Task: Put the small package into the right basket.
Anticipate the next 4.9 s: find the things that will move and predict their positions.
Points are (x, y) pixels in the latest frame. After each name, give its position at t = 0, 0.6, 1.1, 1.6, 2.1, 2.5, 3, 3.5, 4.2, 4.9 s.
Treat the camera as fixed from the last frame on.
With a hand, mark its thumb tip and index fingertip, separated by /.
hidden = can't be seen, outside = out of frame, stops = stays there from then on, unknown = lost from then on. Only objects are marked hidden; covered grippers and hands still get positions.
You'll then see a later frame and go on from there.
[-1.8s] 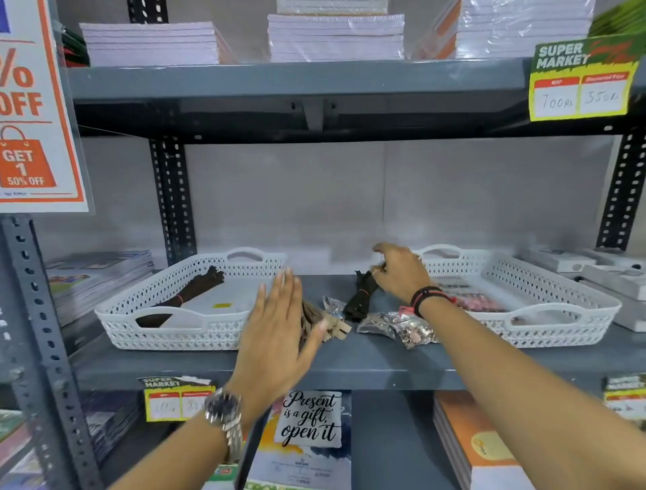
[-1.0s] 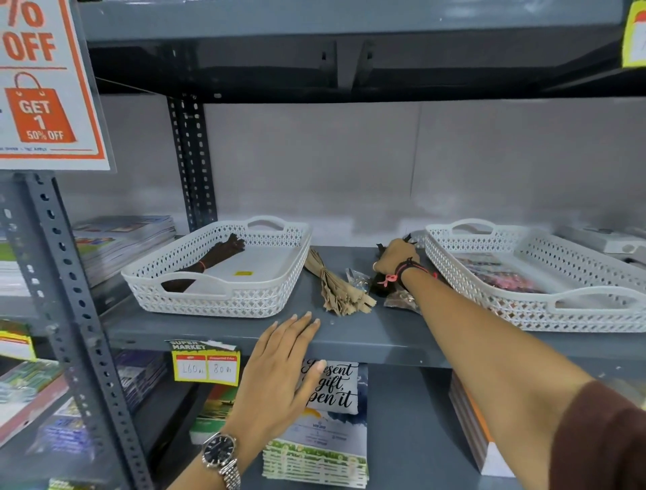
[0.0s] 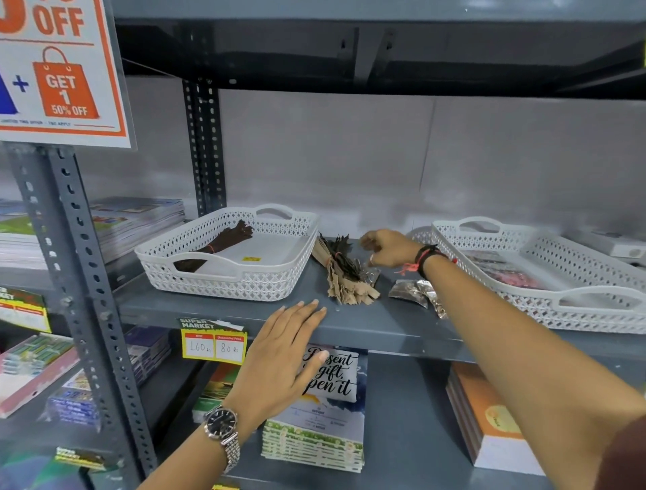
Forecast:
small packet of copper buttons: (431, 297) (431, 297) (431, 297) (440, 300) (441, 289) (443, 275) (590, 261) (594, 295) (585, 299) (578, 302)
small packet of gold beads: hidden hidden hidden hidden (423, 280) (423, 280) (423, 280) (423, 280) (430, 281) (507, 202)
small packet of blue and silver beads: (369, 274) (378, 264) (402, 270) (409, 266) stops
left hand: (324, 348)/(322, 310) (342, 349)/(329, 315) (375, 349)/(362, 315) (376, 346)/(366, 318) (399, 341)/(385, 313) (430, 339)/(411, 316) (431, 328)/(414, 311) (425, 328)/(415, 309) (421, 330)/(411, 312) (420, 331)/(410, 312)
right hand: (372, 264)/(359, 245) (371, 280)/(374, 259) (399, 270)/(416, 275) (450, 310)/(429, 288) (448, 273)/(429, 271) (451, 248)/(440, 251) (576, 252)/(575, 253) (596, 267)/(573, 275) (443, 267)/(435, 270) (526, 195)/(514, 199)

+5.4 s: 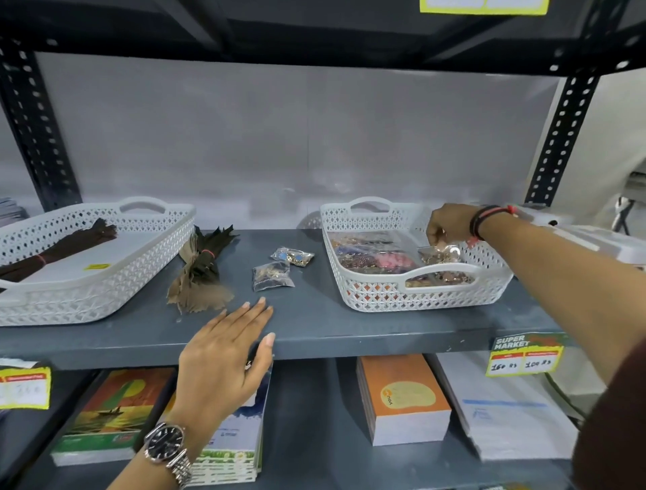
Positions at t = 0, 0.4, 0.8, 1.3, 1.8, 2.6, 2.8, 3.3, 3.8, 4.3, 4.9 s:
small packet of blue and silver beads: (293, 257) (293, 257) (292, 257) (290, 223) (416, 228) (419, 249) stops
small packet of silver buttons: (273, 276) (273, 276) (273, 276) (273, 276) (273, 276) (273, 276) (273, 276) (270, 273) (370, 210) (382, 245) (384, 235)
right hand: (448, 237)/(438, 247) (380, 194)/(368, 195) (297, 248)/(310, 252) (310, 207)/(298, 208) (428, 207)/(416, 215) (357, 196)/(349, 192) (299, 240)/(293, 234) (280, 268)/(282, 260) (381, 195)/(364, 186) (377, 240)/(371, 237) (401, 227)/(394, 221)

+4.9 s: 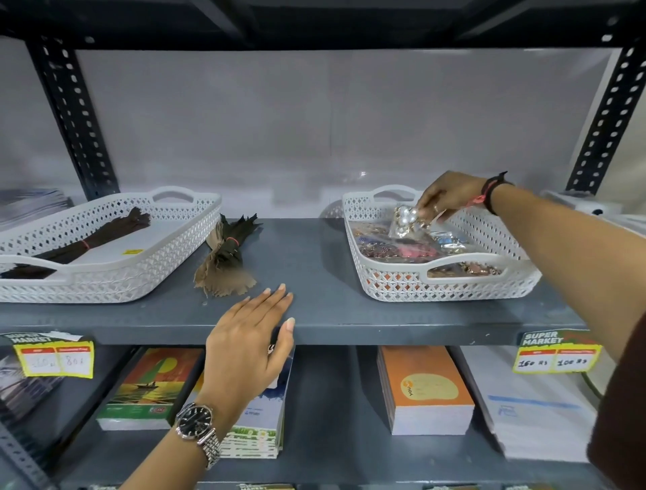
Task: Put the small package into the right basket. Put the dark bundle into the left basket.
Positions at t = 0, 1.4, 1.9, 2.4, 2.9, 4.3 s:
dark zipper bundle: (231, 242) (231, 242) (231, 242) (231, 242) (218, 237) (124, 234)
small packet of silver buttons: (408, 224) (433, 225) (429, 227) stops
left hand: (287, 319)/(288, 299) (287, 316)/(288, 294) (287, 320)/(288, 296) (218, 317)/(233, 308) (239, 252)/(233, 262) (104, 240)/(119, 228)
right hand: (425, 216)/(418, 209) (447, 210)/(432, 212) (363, 183)/(357, 150) (283, 298)/(294, 266) (287, 305)/(296, 281) (288, 305)/(298, 283)

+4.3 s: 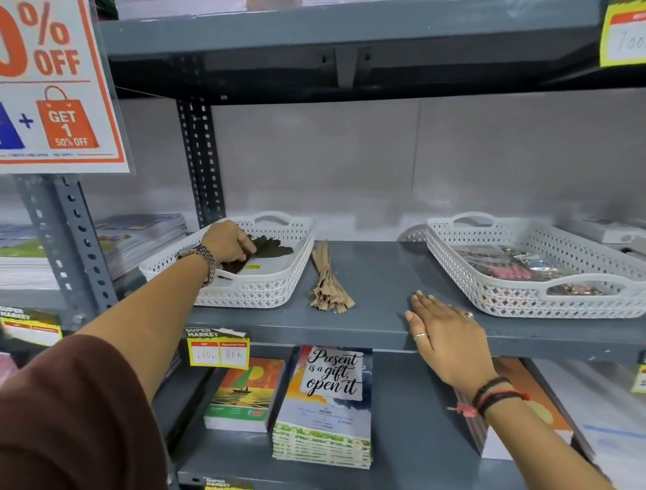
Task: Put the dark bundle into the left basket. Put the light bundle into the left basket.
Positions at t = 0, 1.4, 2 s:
dark zipper bundle: (254, 252) (263, 240) (263, 240)
beige zipper bundle: (327, 280) (316, 222) (293, 249)
left hand: (243, 256)/(252, 247) (318, 241)/(324, 218) (284, 262)/(289, 260)

